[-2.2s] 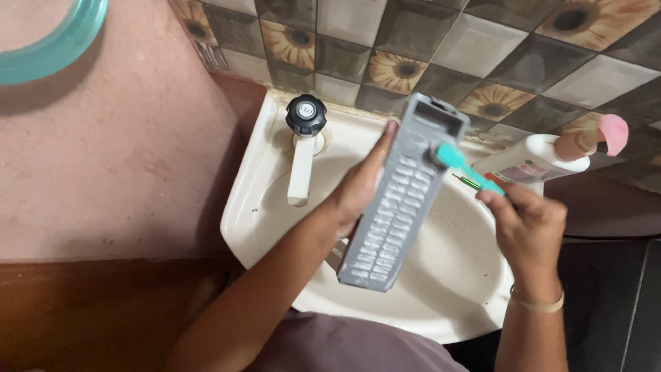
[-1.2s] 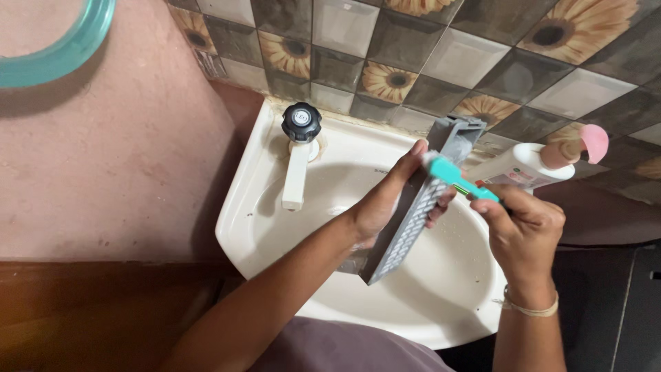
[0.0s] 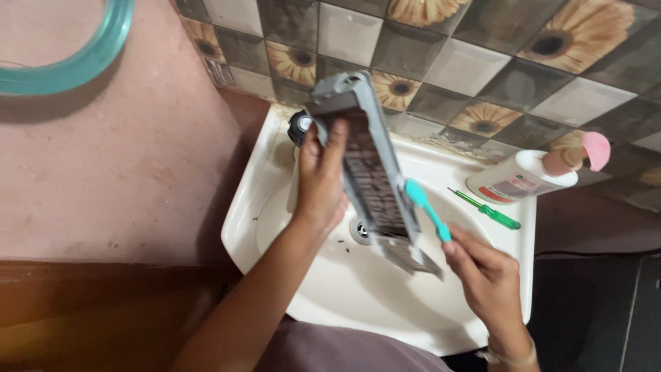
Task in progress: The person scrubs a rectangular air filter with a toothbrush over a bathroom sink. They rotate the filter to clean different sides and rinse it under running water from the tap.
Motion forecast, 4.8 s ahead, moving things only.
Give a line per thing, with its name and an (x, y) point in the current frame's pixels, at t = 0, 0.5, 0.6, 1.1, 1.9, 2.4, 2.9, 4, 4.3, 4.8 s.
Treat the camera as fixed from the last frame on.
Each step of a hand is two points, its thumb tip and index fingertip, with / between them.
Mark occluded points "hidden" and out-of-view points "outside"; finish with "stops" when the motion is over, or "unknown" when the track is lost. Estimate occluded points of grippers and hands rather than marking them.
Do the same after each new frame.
grey and white rectangular filter: (367, 165) (361, 161) (355, 158) (361, 148) (352, 132) (374, 180) (399, 214) (358, 174) (392, 200) (386, 198)
turquoise toothbrush: (442, 230) (439, 231) (441, 252) (446, 263) (453, 240) (517, 250) (487, 247) (417, 255) (445, 182) (449, 190)
left hand: (340, 129)/(346, 116) (345, 122)/(341, 110) (333, 112)/(333, 103) (337, 102)/(341, 90) (318, 69)/(321, 65) (369, 125)/(392, 122) (377, 160)/(434, 184) (323, 131)/(380, 132) (361, 148)/(411, 163) (358, 143)/(413, 166)
right hand: (446, 241)/(446, 220) (443, 242)/(439, 224) (443, 258)/(438, 242) (448, 271)/(445, 253) (431, 264)/(440, 236) (496, 272)/(481, 260) (495, 254)/(469, 236) (420, 256)/(421, 241) (441, 199)/(447, 184) (448, 200)/(453, 186)

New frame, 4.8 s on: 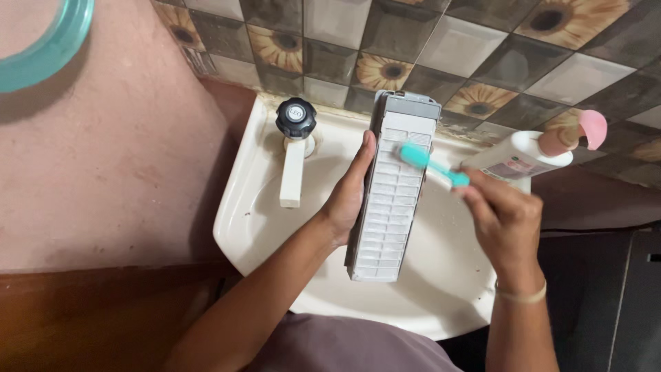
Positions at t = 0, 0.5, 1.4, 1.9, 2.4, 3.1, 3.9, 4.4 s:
grey and white rectangular filter: (393, 188) (398, 186) (361, 137) (385, 147) (352, 134) (387, 164) (351, 131) (359, 108)
turquoise toothbrush: (458, 179) (462, 187) (429, 247) (418, 250) (475, 252) (476, 280) (443, 285) (415, 252)
left hand: (363, 131)/(420, 154) (371, 131)/(423, 146) (324, 92)/(390, 111) (353, 97)/(402, 104) (324, 83)/(344, 84) (318, 113)/(363, 115) (281, 101)/(339, 77) (302, 86)/(366, 80)
right hand: (456, 189)/(462, 175) (464, 197)/(472, 181) (429, 252)/(429, 236) (427, 260)/(427, 248) (470, 261)/(468, 249) (479, 280)/(486, 268) (444, 287)/(421, 288) (413, 249)/(411, 267)

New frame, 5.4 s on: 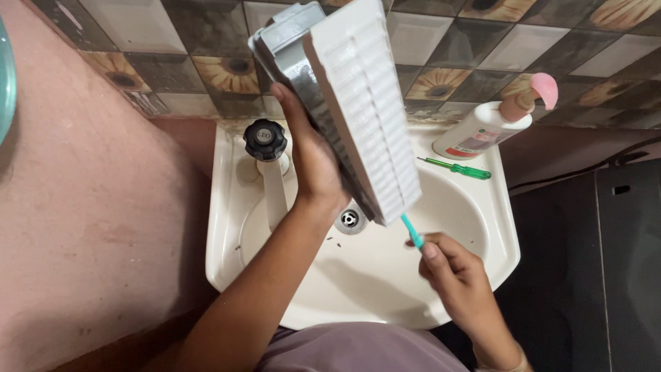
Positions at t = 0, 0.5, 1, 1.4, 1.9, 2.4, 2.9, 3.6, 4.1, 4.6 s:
grey and white rectangular filter: (351, 116) (330, 124) (346, 118) (337, 124) (331, 127) (327, 132) (332, 131) (299, 104) (327, 136) (316, 141)
turquoise toothbrush: (417, 240) (427, 228) (412, 262) (419, 251) (434, 231) (413, 246) (426, 254) (465, 253) (437, 266) (420, 243)
left hand: (275, 97)/(329, 69) (261, 98)/(295, 67) (277, 96)/(342, 69) (272, 96)/(325, 67) (250, 101)/(300, 82) (317, 96)/(325, 88) (318, 100)/(318, 77) (272, 67)/(300, 50) (319, 108)/(346, 89) (321, 120)/(347, 105)
right hand: (425, 247)/(406, 252) (423, 238)/(429, 216) (424, 261)/(405, 285) (425, 258)/(413, 258) (438, 250)/(441, 225) (423, 253)/(401, 257) (432, 268)/(417, 253) (473, 263)/(451, 255) (447, 266)/(422, 279) (428, 248)/(414, 257)

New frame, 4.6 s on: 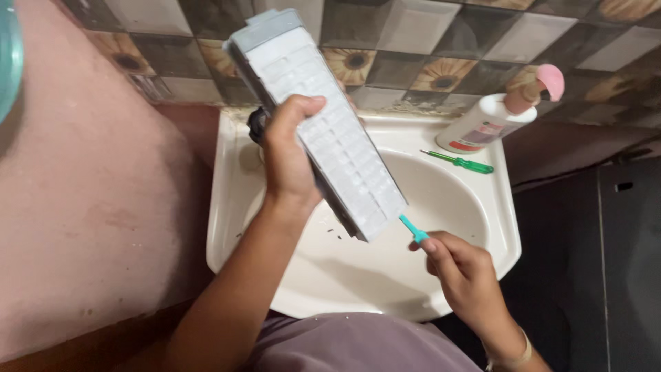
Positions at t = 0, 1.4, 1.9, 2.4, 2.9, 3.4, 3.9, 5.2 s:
grey and white rectangular filter: (318, 129) (335, 140) (354, 155) (359, 164) (381, 184) (389, 199) (389, 201) (374, 178)
turquoise toothbrush: (419, 236) (430, 267) (402, 261) (398, 244) (422, 222) (436, 199) (433, 202) (456, 202)
left hand: (324, 107)/(351, 93) (267, 94)/(343, 97) (296, 113)/(367, 118) (308, 126)/(363, 115) (340, 141)/(391, 138) (364, 163)/(402, 170) (370, 165)/(403, 174) (338, 145)/(387, 135)
right hand: (427, 241)/(413, 249) (431, 264)/(440, 290) (407, 261)/(414, 282) (400, 247)/(408, 266) (413, 232)/(420, 257) (424, 211)/(425, 235) (424, 213)/(423, 240) (444, 212)/(436, 243)

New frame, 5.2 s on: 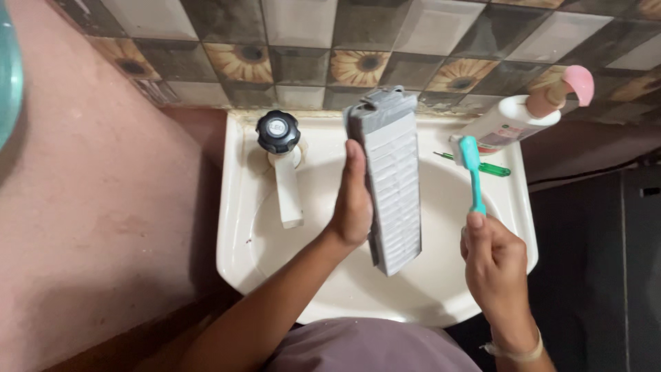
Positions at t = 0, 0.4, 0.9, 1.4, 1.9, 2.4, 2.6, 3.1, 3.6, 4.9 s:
grey and white rectangular filter: (388, 181) (395, 181) (392, 180) (388, 180) (376, 170) (402, 203) (409, 199) (488, 213) (526, 233) (376, 283)
turquoise toothbrush: (477, 207) (442, 200) (454, 184) (425, 216) (409, 211) (425, 195) (399, 204) (410, 191) (349, 226) (326, 218)
left hand: (349, 146)/(402, 133) (359, 139)/(408, 131) (363, 150)/(405, 138) (363, 147)/(404, 135) (338, 122)/(399, 127) (370, 143)/(411, 150) (375, 150)/(375, 142) (409, 158)/(427, 150) (357, 205)/(355, 184) (319, 199)/(327, 191)
right hand: (464, 218)/(454, 250) (440, 203)/(442, 234) (441, 206)/(439, 232) (428, 213)/(430, 240) (413, 213)/(421, 231) (434, 205)/(419, 209) (411, 210)/(397, 212) (431, 238)/(492, 178) (468, 239)/(451, 189) (294, 152)/(253, 118)

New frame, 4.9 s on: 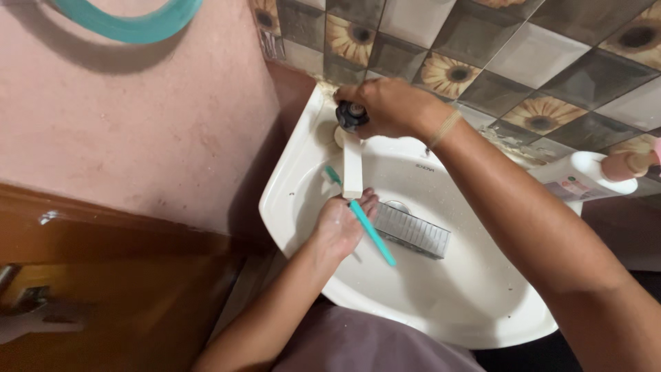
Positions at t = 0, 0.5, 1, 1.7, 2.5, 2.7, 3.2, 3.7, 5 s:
grey and white rectangular filter: (406, 230) (406, 230) (406, 230) (406, 230) (406, 230) (406, 230) (406, 230) (406, 230) (498, 231)
turquoise toothbrush: (357, 211) (352, 221) (358, 182) (368, 186) (330, 220) (328, 221) (336, 212) (353, 238) (417, 234)
left hand: (358, 191)/(367, 188) (343, 177)/(353, 181) (327, 183)/(343, 183) (345, 178)/(361, 183) (335, 196)/(339, 205) (319, 195)/(327, 208) (336, 191)/(338, 193) (358, 226)/(369, 224) (421, 235)/(396, 251)
right hand: (358, 136)/(336, 96) (362, 210)/(351, 207) (336, 201)/(330, 200) (346, 212)/(343, 194) (335, 209)/(333, 212) (333, 209)/(332, 206) (357, 150)/(340, 125) (374, 105)/(399, 147) (472, 228)/(428, 227)

